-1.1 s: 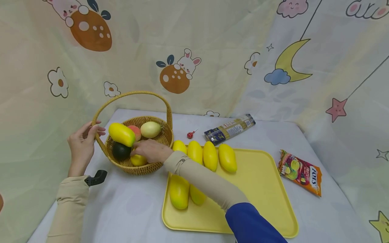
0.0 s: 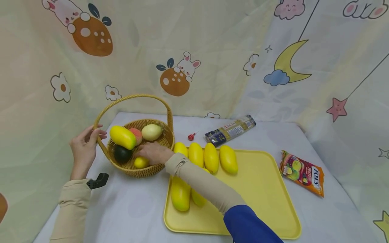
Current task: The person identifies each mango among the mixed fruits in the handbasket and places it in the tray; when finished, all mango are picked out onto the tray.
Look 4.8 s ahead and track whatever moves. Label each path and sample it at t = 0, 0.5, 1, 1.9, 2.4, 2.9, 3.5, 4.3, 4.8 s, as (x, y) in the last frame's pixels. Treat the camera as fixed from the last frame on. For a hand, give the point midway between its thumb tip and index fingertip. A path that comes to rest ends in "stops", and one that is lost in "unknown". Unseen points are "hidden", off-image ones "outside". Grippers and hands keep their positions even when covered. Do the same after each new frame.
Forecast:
yellow mango: (142, 159) (147, 156) (162, 155) (207, 176) (216, 182) (215, 192) (218, 191) stops
right hand: (141, 159) (146, 157) (161, 155) (208, 177) (218, 184) (215, 190) (222, 181) (187, 167) (159, 153)

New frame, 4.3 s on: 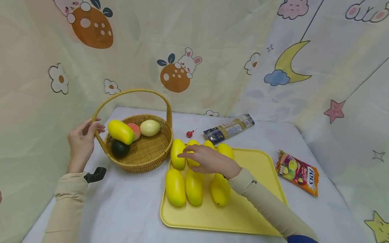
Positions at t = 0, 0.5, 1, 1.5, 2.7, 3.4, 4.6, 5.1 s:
yellow mango: (121, 132) (121, 132) (121, 132) (120, 132) (119, 131) (131, 131) (221, 146) (242, 153)
right hand: (186, 164) (158, 149) (139, 139) (126, 129) (119, 132) (132, 132) (223, 145) (244, 152)

